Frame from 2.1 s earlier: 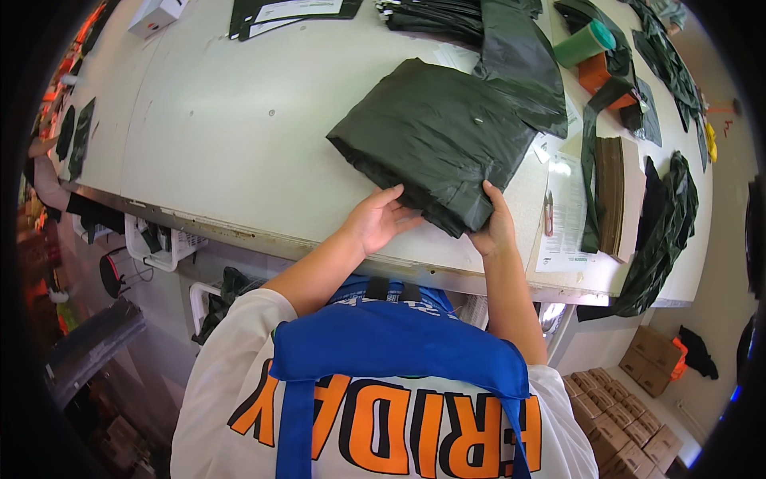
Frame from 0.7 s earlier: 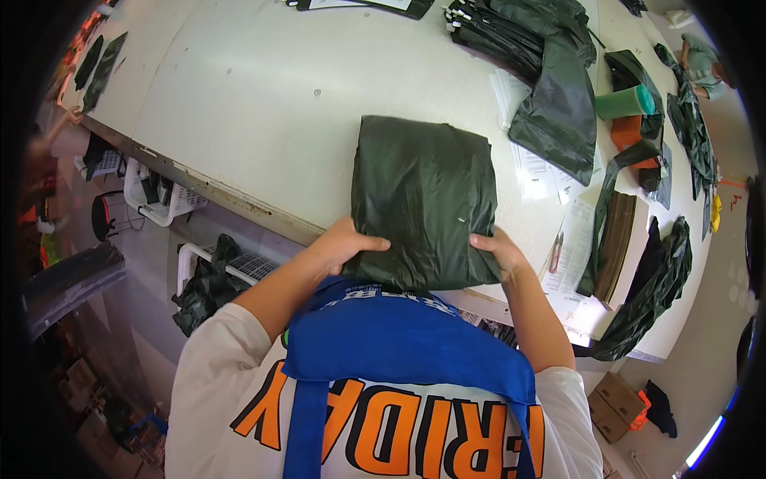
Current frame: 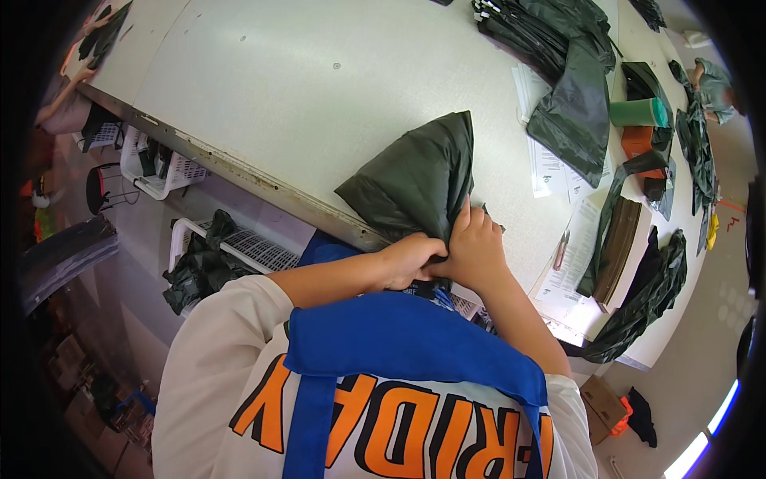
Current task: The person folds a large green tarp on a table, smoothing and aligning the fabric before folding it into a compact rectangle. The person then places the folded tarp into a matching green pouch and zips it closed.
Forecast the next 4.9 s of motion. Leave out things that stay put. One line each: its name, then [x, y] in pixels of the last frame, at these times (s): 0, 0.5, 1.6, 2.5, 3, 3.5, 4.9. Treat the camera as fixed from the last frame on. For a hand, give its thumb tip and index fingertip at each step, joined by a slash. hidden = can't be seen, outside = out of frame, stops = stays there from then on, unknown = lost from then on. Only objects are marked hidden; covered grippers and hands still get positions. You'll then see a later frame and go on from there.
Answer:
folded dark green rain garment: [416, 186] [384, 224] [503, 200] [492, 235] [488, 227] [412, 220] [473, 194]
green zip pouch with printed front: outside outside [377, 38] [353, 101] [359, 105] [344, 93] [454, 70]
left hand: [450, 248]/[451, 252] [384, 168]/[394, 161] [389, 123]/[404, 111] [327, 171]/[303, 131] [320, 162]/[303, 128] [338, 136]/[357, 119] [409, 168]/[400, 166]
right hand: [436, 265]/[472, 198] [454, 278]/[442, 206] [514, 257]/[518, 225] [497, 279]/[500, 251] [493, 269]/[496, 244] [469, 260]/[472, 230] [489, 219]/[499, 212]

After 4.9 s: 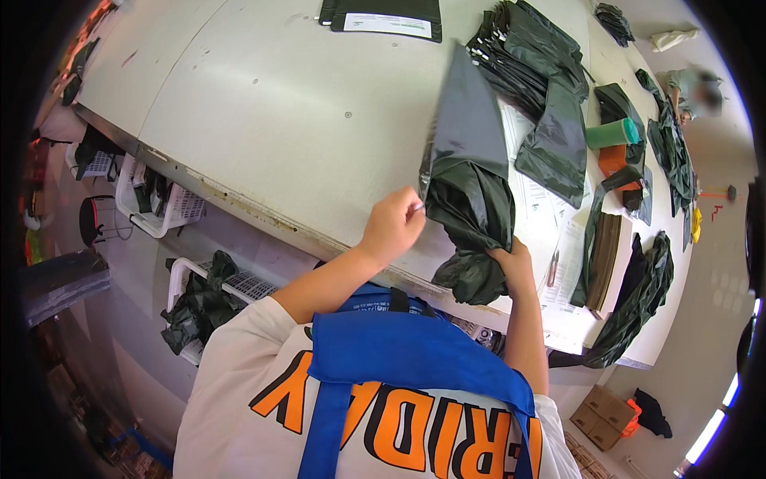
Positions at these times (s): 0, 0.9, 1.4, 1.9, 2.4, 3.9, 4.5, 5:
folded dark green rain garment: [473, 228] [452, 230] [474, 239] [477, 239] [472, 236] [431, 247] [426, 240] [426, 259]
green zip pouch with printed front: [464, 126] [386, 140] [481, 122] [496, 138] [492, 157] [447, 183] [431, 172] [429, 191]
left hand: [420, 208]/[413, 208] [460, 178]/[456, 173] [408, 231]/[409, 181] [426, 224]/[444, 184] [423, 254]/[426, 234] [412, 257]/[416, 210] [408, 240]/[397, 205] [410, 257]/[406, 209]
right hand: [489, 248]/[496, 241] [466, 260]/[486, 213] [490, 231]/[496, 215] [502, 214]/[492, 201] [496, 207]/[500, 192] [447, 205]/[454, 183] [421, 181]/[422, 160] [421, 192]/[425, 173]

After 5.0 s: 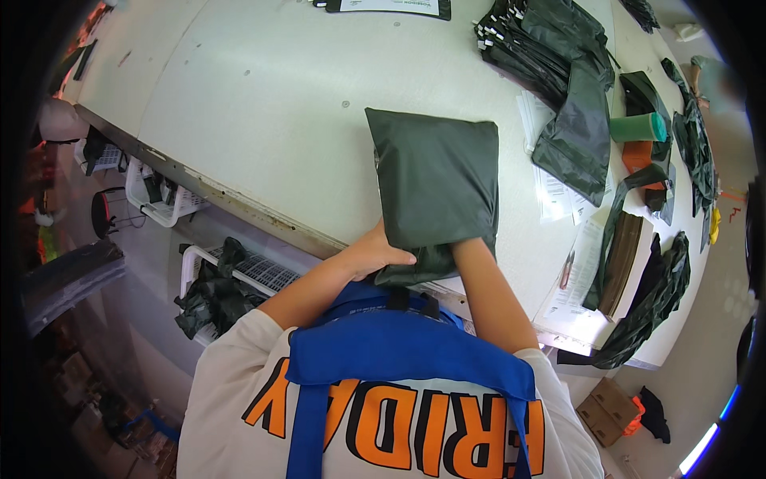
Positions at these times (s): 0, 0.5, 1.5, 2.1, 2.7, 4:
folded dark green rain garment: [431, 259] [406, 255] [441, 196] [460, 232] [475, 234] [469, 257]
green zip pouch with printed front: [436, 186] [423, 179] [484, 186] [464, 271] [478, 269] [483, 285]
left hand: [412, 259]/[411, 205] [398, 250]/[399, 206] [376, 149]/[393, 141] [448, 234]/[433, 207] [466, 246]/[449, 213] [452, 246]/[453, 250]
right hand: [428, 186]/[433, 164] [423, 233]/[430, 202] [494, 252]/[485, 248] [475, 186]/[478, 173] [495, 205]/[495, 191] [506, 228]/[501, 208]

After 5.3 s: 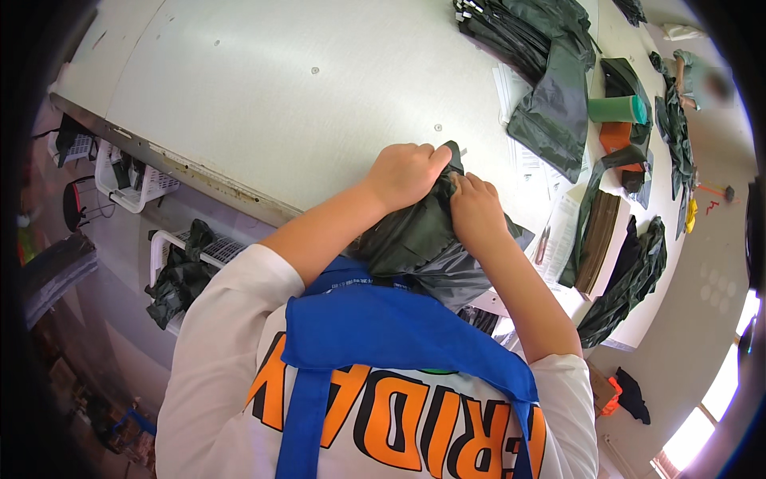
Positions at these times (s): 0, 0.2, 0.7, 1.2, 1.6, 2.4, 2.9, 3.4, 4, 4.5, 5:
folded dark green rain garment: [416, 234] [413, 231] [419, 230] [406, 214] [399, 206] [439, 178] [438, 163] [460, 139] [451, 159] [448, 172] [447, 149]
green zip pouch with printed front: [445, 257] [445, 252] [448, 243] [442, 227] [441, 211] [468, 200] [466, 187] [472, 188] [463, 192] [469, 194] [455, 183]
left hand: [432, 163]/[432, 164] [435, 166]/[434, 165] [441, 176]/[436, 174] [394, 169]/[394, 161] [374, 193]/[373, 195] [405, 206]/[399, 204] [405, 198]/[398, 192] [430, 162]/[424, 158] [427, 171]/[427, 163] [425, 167]/[426, 160] [393, 212]/[394, 203]
right hand: [454, 194]/[456, 184] [452, 195]/[454, 188] [445, 174]/[460, 150] [445, 164]/[453, 152] [422, 215]/[447, 180] [423, 224]/[417, 199] [409, 219]/[414, 188] [407, 196]/[423, 157] [435, 187]/[456, 156] [407, 231]/[408, 224] [406, 209]/[407, 205]

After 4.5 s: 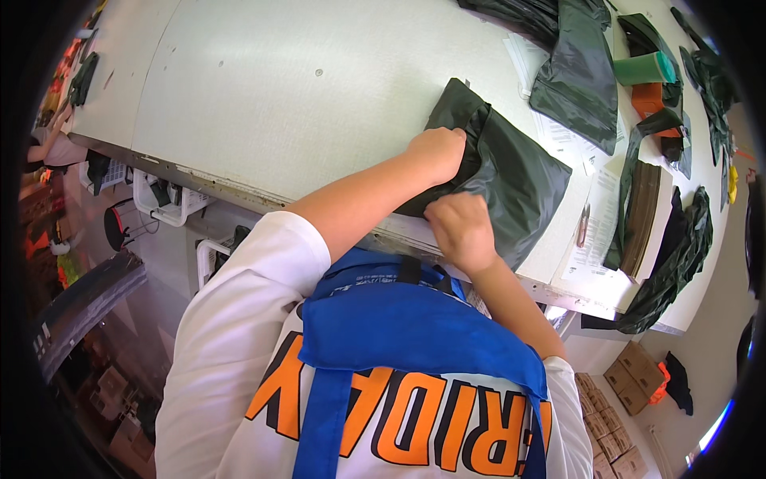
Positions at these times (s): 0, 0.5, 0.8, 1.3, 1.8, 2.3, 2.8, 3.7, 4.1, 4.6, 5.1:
folded dark green rain garment: [472, 156] [461, 133] [463, 118] [425, 132] hidden hidden hidden hidden hidden hidden hidden
green zip pouch with printed front: [497, 177] [474, 167] [464, 171] [436, 192] [426, 199] [434, 208] [445, 192] [521, 374] [537, 352] hidden hidden
left hand: [449, 153]/[450, 145] [414, 203]/[412, 195] [406, 211]/[401, 209] [369, 240]/[362, 237] [374, 152]/[380, 150] [417, 176]/[407, 146] [409, 229]/[394, 145] [466, 414]/[502, 401] [480, 366]/[494, 349] [372, 298]/[370, 280] [311, 314]/[285, 314]
right hand: [433, 221]/[433, 215] [424, 200]/[424, 196] [437, 173]/[438, 174] [410, 168]/[414, 170] [421, 147]/[435, 139] [459, 149]/[469, 130] [427, 219]/[430, 213] [513, 399]/[528, 387] [531, 377]/[533, 372] [474, 308]/[482, 302] [426, 284]/[429, 273]

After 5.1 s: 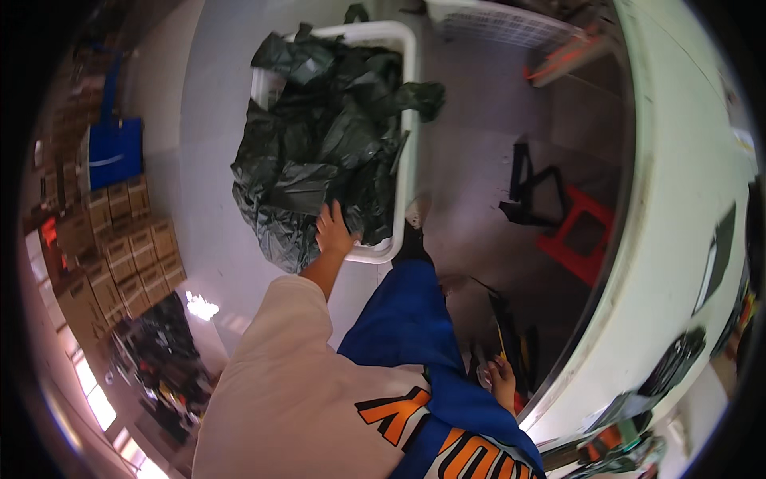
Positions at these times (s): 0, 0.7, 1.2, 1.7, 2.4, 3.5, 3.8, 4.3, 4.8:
loose dark green rain jacket: [314, 180] [342, 163] hidden [735, 306] [716, 291] [705, 281] [724, 287] [718, 282] [729, 306]
left hand: [357, 236]/[335, 201] [337, 255]/[355, 233] unknown
right hand: [490, 365]/[494, 357] [443, 282]/[452, 257] [665, 430]/[709, 290] [660, 366]/[663, 353] [637, 368]/[635, 359] [712, 265]/[738, 267] [744, 278]/[748, 271] [705, 310]/[711, 312] [713, 374]/[714, 368]

